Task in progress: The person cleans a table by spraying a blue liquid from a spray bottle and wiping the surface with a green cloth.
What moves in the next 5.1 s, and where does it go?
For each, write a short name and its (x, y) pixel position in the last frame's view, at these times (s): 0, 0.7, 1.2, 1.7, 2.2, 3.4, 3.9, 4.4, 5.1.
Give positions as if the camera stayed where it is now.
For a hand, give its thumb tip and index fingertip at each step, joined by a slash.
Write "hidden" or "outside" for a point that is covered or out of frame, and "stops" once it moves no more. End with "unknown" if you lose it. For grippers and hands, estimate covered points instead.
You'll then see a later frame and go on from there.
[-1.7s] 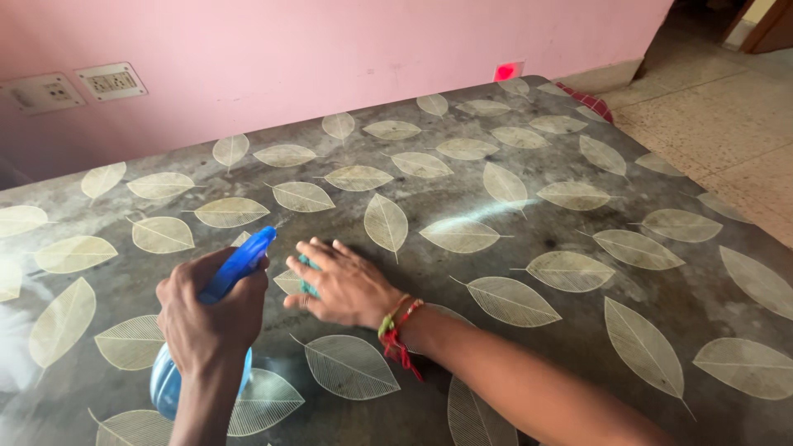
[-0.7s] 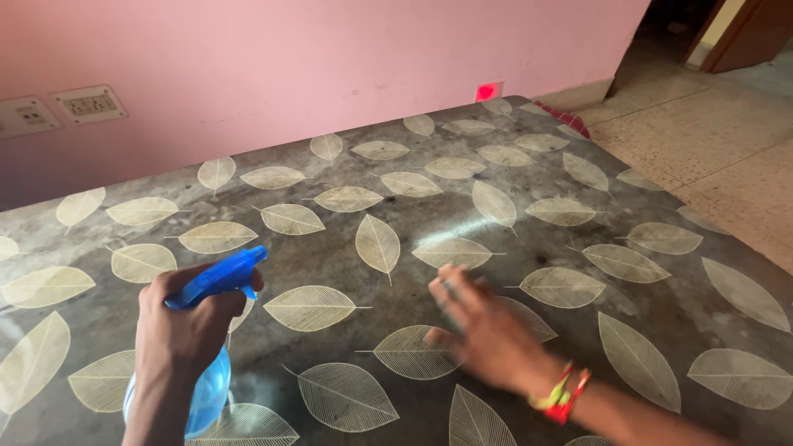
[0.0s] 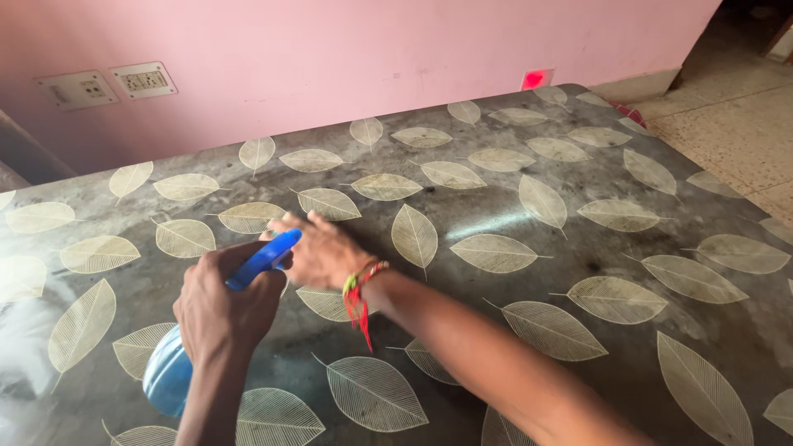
blue spray bottle: (192, 343) (212, 338) (166, 388) (167, 395) (167, 397) (179, 389) (159, 398) (159, 398) (167, 391)
green cloth: (307, 245) (515, 170) (508, 162) (341, 212) (269, 255) (307, 263) (554, 352) (506, 409) (474, 311)
left hand: (270, 278)/(273, 246) (265, 274)/(268, 248) (279, 346)/(268, 300) (288, 354)/(264, 308) (291, 348)/(263, 307) (294, 344)/(266, 305) (287, 351)/(258, 307) (288, 353)/(264, 310) (292, 350)/(268, 309)
right hand: (281, 268)/(267, 232) (490, 166)/(502, 149) (482, 150)/(508, 143) (328, 230)/(314, 209) (252, 291)/(239, 252) (296, 289)/(273, 257) (542, 367)/(526, 353) (521, 379)/(510, 352) (494, 271)/(500, 265)

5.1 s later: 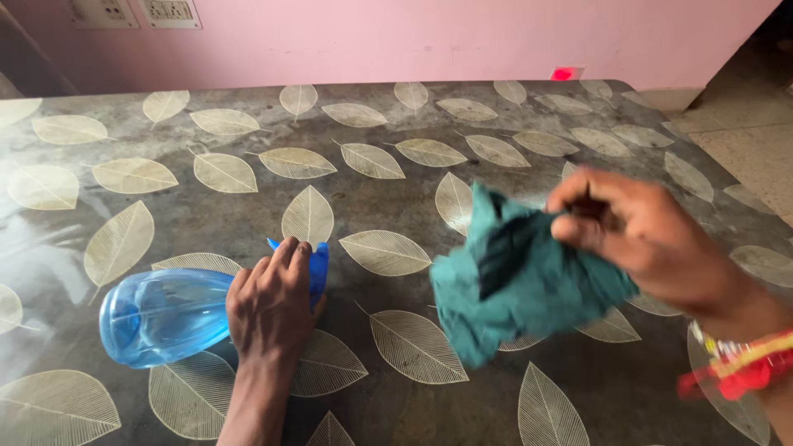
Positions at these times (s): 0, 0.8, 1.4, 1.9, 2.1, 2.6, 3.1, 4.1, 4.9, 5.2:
blue spray bottle: (196, 310) (196, 309) (205, 311) (204, 311) (151, 325) (98, 344) (95, 352) (110, 341) (112, 338) (122, 331)
green cloth: (527, 273) (450, 279) (412, 133) (326, 177) (360, 223) (378, 240) (232, 231) (277, 113) (363, 146) (366, 215)
left hand: (320, 293)/(303, 247) (318, 294)/(300, 247) (326, 298)/(307, 241) (321, 286)/(302, 240) (283, 274)/(254, 235) (208, 252)/(189, 248) (198, 249)/(179, 233) (214, 251)/(198, 234) (208, 249)/(195, 237) (217, 249)/(203, 232)
right hand: (559, 233)/(558, 232) (454, 279)/(445, 246) (376, 133)/(395, 111) (303, 200)/(300, 160) (345, 255)/(330, 206) (365, 290)/(351, 231) (235, 285)/(207, 258) (249, 125)/(249, 101) (337, 161)/(338, 131) (347, 248)/(339, 202)

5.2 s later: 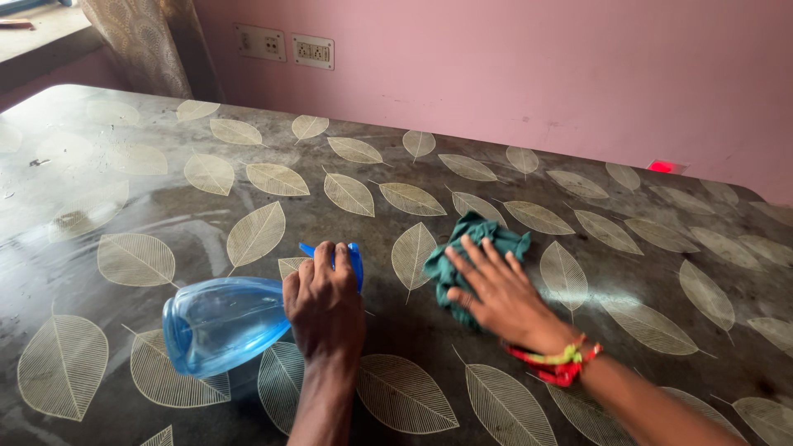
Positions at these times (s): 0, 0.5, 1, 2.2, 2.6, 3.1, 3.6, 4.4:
blue spray bottle: (254, 316) (262, 314) (268, 312) outside outside outside outside outside
green cloth: (476, 265) (410, 223) (463, 171) (320, 344) (237, 252) (186, 294) (227, 196) (187, 216)
left hand: (345, 264)/(338, 245) (351, 266)/(345, 246) (352, 271)/(350, 242) (50, 374)/(35, 343) (94, 381)/(78, 326) (72, 376)/(50, 325) (85, 381)/(53, 324) (49, 357)/(21, 332)
right hand: (452, 292)/(450, 246) (382, 244)/(378, 209) (434, 174)/(439, 152) (283, 405)/(281, 329) (199, 289)/(198, 241) (157, 351)/(144, 292) (184, 214)/(189, 180) (138, 252)/(144, 209)

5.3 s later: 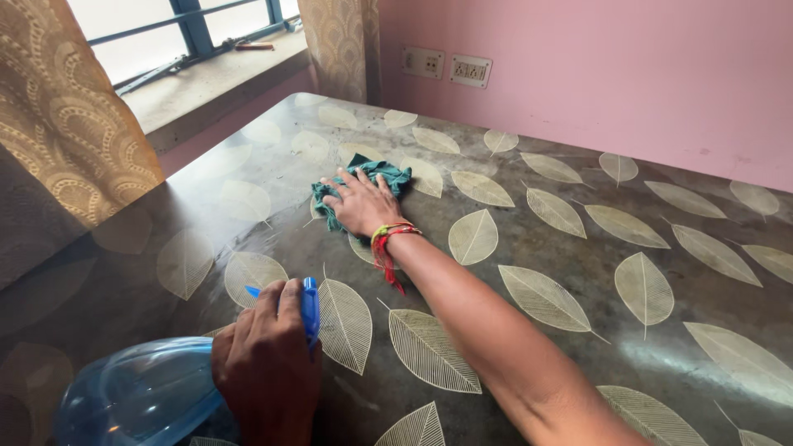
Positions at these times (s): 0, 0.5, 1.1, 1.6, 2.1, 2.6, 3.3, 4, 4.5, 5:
blue spray bottle: (177, 380) (181, 373) (183, 376) (186, 375) (182, 383) (186, 378) (179, 377) (184, 374) (192, 368) (180, 371)
green cloth: (359, 192) (319, 229) (372, 216) (382, 173) (347, 183) (398, 229) (358, 243) (370, 212) (398, 198) (328, 281)
left hand: (308, 321)/(288, 282) (310, 319)/(295, 282) (316, 329)/(298, 282) (318, 316)/(301, 282) (314, 321)/(299, 281) (314, 316)/(298, 280) (313, 316)/(297, 281) (313, 316)/(301, 283) (316, 322)/(305, 279) (307, 314)/(294, 280)
right hand: (326, 199)/(325, 178) (300, 251)/(278, 232) (351, 230)/(334, 214) (352, 185)/(344, 177) (342, 197)/(327, 194) (389, 251)/(367, 230) (342, 274)/(319, 253) (339, 229)/(332, 208) (376, 208)/(366, 187) (326, 335)/(304, 310)

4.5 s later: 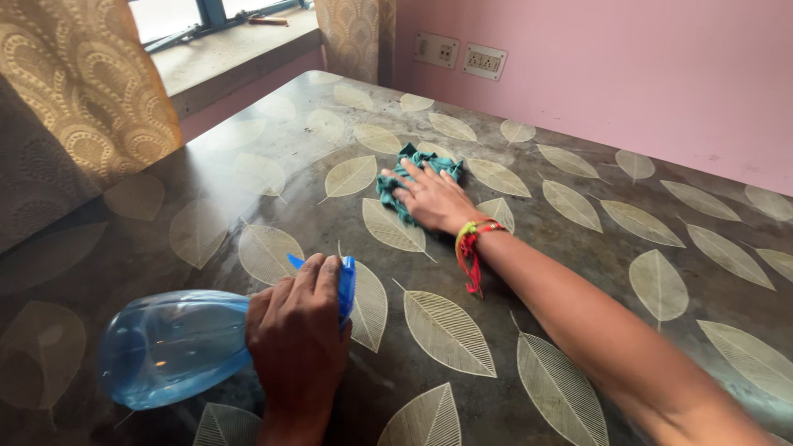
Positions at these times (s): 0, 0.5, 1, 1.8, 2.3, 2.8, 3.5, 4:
blue spray bottle: (213, 337) (201, 339) (206, 331) outside outside outside outside outside
green cloth: (418, 183) (346, 261) (350, 217) (379, 303) outside outside outside (133, 416)
left hand: (337, 300)/(328, 256) (329, 291)/(318, 256) (329, 292)/(320, 253) (250, 394)/(234, 351) outside outside outside outside
right hand: (395, 192)/(385, 170) (342, 314)/(320, 288) (323, 247)/(306, 219) (354, 348)/(330, 305) outside outside outside outside

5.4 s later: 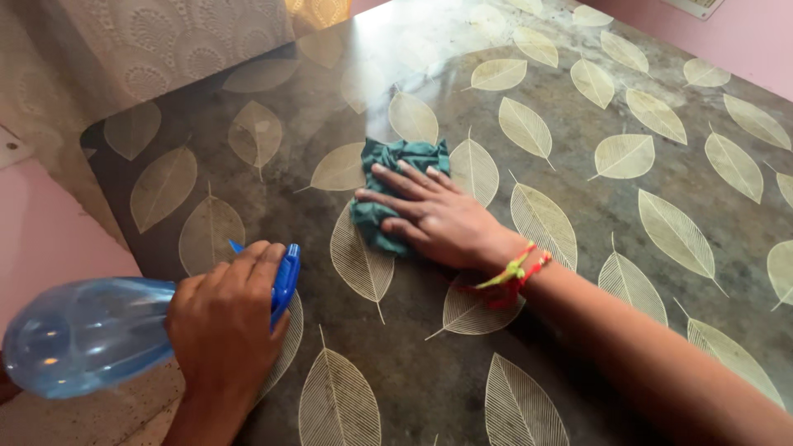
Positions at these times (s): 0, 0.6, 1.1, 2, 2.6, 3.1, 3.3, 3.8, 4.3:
blue spray bottle: (133, 325) (184, 199) (243, 177) (246, 172) (244, 169) (242, 167) (240, 171) (247, 165) (246, 162)
green cloth: (399, 193) (423, 164) (422, 152) (396, 113) (404, 84) (382, 102) (414, 70) (401, 90) (358, 107)
left hand: (284, 304)/(273, 239) (294, 160)/(302, 136) (346, 147)/(347, 121) (355, 155)/(340, 110) (350, 155)/(343, 106) (349, 151)/(339, 103) (349, 154)/(338, 106) (355, 156)/(344, 105) (354, 154)/(342, 100)
right hand: (384, 227)/(360, 191) (399, 195)/(388, 157) (397, 176)/(389, 141) (364, 130)/(358, 99) (384, 96)/(374, 72) (375, 128)/(355, 111) (393, 80)/(388, 59) (400, 119)/(383, 110) (344, 155)/(320, 116)

